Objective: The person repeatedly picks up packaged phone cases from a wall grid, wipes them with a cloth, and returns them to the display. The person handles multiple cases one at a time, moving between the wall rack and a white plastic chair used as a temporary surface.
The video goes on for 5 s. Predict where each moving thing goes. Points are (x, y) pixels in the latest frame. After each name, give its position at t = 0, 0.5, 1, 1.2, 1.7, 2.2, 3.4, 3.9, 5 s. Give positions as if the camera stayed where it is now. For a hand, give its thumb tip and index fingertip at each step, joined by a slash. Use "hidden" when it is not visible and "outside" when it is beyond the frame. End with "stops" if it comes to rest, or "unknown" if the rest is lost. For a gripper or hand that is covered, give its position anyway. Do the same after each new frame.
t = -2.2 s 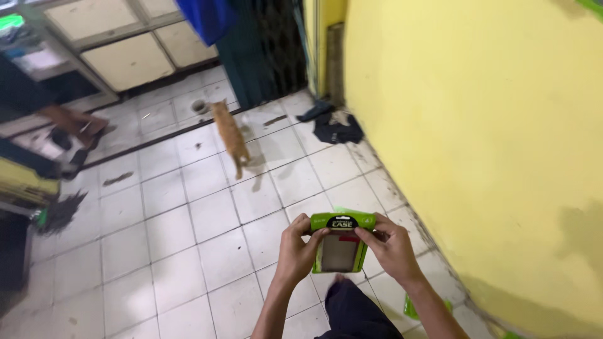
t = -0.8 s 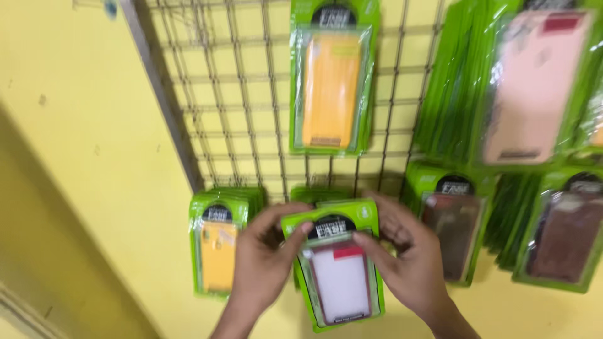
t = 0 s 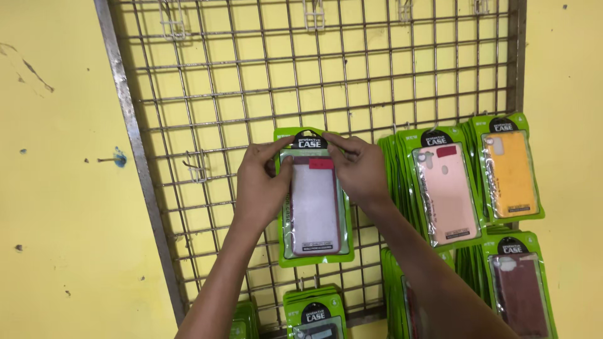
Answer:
packaged clear maroon-edged phone case with red sticker: (314, 198) (297, 219) hidden hidden hidden hidden hidden hidden hidden
left hand: (288, 162)/(290, 140) (289, 236)/(277, 204) outside outside outside outside outside outside outside
right hand: (329, 148)/(324, 136) (327, 235)/(327, 205) outside outside outside outside outside outside outside

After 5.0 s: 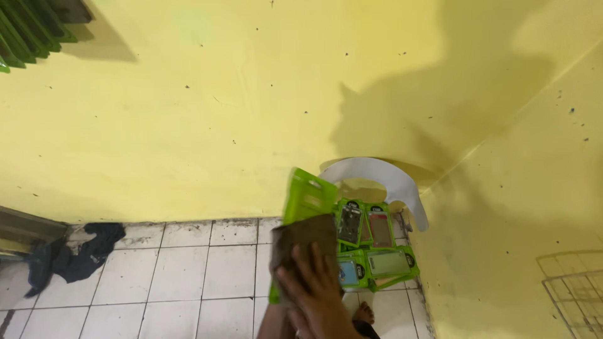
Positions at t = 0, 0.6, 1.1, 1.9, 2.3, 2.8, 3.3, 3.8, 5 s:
packaged pink phone case with yellow sticker: (301, 231) (319, 284) (310, 246) (343, 263) (348, 263) (304, 283) (165, 306) (63, 247) outside
gray-brown wiping cloth: (304, 245) (325, 211) (345, 293) (364, 231) (365, 230) (372, 245) stops
left hand: (293, 297)/(284, 268) (301, 261)/(327, 242) (296, 241)/(278, 221) (338, 250)/(338, 257) (341, 250)/(339, 252) (285, 276)/(282, 268) (124, 307)/(127, 305) outside outside
right hand: (285, 306)/(279, 271) (319, 241)/(330, 193) (341, 271)/(340, 253) (368, 231)/(367, 221) (366, 234)/(366, 231) (305, 250)/(306, 250) (160, 286)/(163, 284) (38, 212)/(43, 212) outside

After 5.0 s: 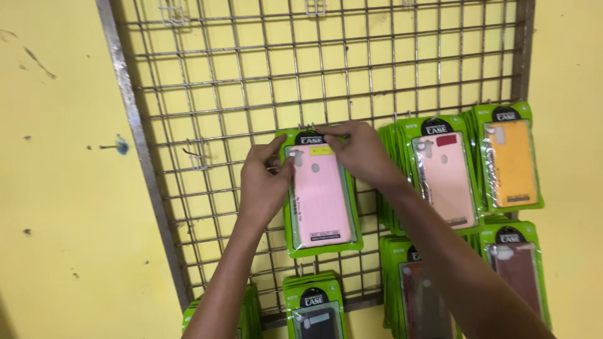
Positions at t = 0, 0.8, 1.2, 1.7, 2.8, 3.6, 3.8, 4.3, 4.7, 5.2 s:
packaged pink phone case with yellow sticker: (318, 193) (241, 186) hidden hidden hidden hidden hidden hidden hidden hidden
left hand: (293, 160)/(285, 134) outside outside outside outside outside outside outside outside outside
right hand: (324, 138)/(317, 128) outside outside outside outside outside outside outside outside outside

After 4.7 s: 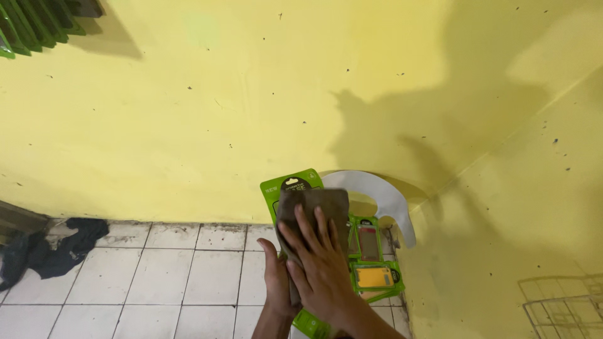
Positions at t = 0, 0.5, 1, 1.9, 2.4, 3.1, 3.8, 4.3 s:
packaged pale green phone case: (300, 240) (268, 220) (326, 250) (303, 274) (275, 226) (328, 310) (336, 286) (338, 286)
gray-brown wiping cloth: (314, 224) (292, 249) (333, 214) (311, 201) (285, 260) (311, 227) (366, 266) (357, 251)
left hand: (263, 243)/(302, 221) (232, 240)/(265, 218) (317, 236)/(301, 208) (273, 244)/(305, 224) (231, 218)/(278, 197) (312, 273)/(338, 261) (324, 284)/(315, 280) (328, 289)/(322, 289)
right hand: (292, 258)/(286, 222) (275, 290)/(264, 260) (350, 274)/(332, 239) (297, 232)/(294, 201) (268, 320)/(262, 272) (315, 221)/(309, 212) (367, 251)/(366, 253) (349, 271)/(352, 258)

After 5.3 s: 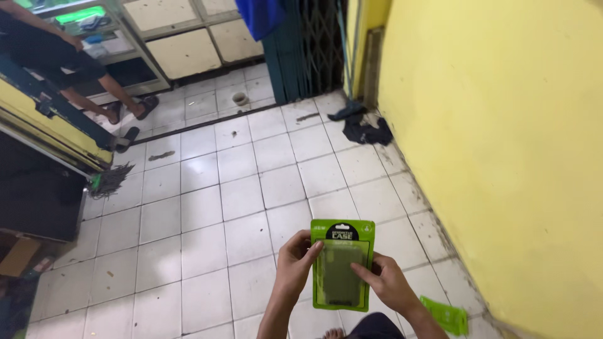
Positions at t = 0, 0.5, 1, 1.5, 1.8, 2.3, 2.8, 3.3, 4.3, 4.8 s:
packaged pale green phone case: (342, 266) (313, 178) (281, 102) (304, 8) outside outside outside hidden hidden hidden
left hand: (322, 243)/(322, 237) (299, 161)/(296, 161) (271, 85)/(266, 83) outside outside outside outside outside (353, 311)/(357, 321) outside
right hand: (355, 267)/(350, 262) (322, 158)/(324, 165) (292, 84)/(292, 82) (318, 7)/(319, 7) outside outside outside outside outside outside

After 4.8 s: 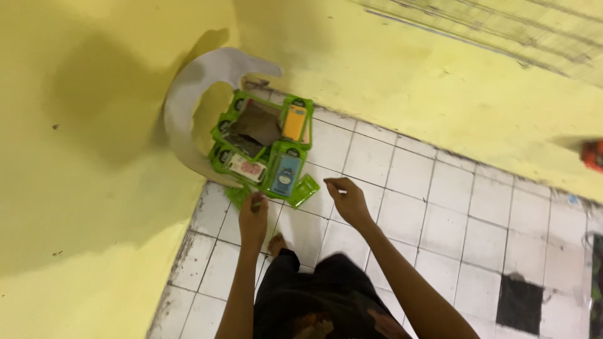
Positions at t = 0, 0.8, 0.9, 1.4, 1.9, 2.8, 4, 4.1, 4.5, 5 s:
packaged camouflage phone case: (238, 139) (238, 139) (238, 139) (239, 141) (254, 195) outside (314, 308) (325, 335) (322, 301) outside
gray-brown wiping cloth: (256, 123) (246, 129) (247, 130) (245, 123) (226, 199) (329, 336) outside outside outside (297, 282)
left hand: (265, 203)/(263, 197) (237, 150)/(218, 155) (237, 153)/(217, 158) (245, 145)/(234, 150) (263, 211)/(257, 193) outside outside/(287, 338) outside (323, 330)/(287, 319) outside
right hand: (329, 187)/(327, 182) (256, 130)/(261, 114) (256, 132)/(263, 116) (255, 124)/(256, 119) (263, 213)/(205, 196) (342, 302)/(318, 337) (353, 338)/outside (376, 324)/outside outside (312, 279)/(309, 279)

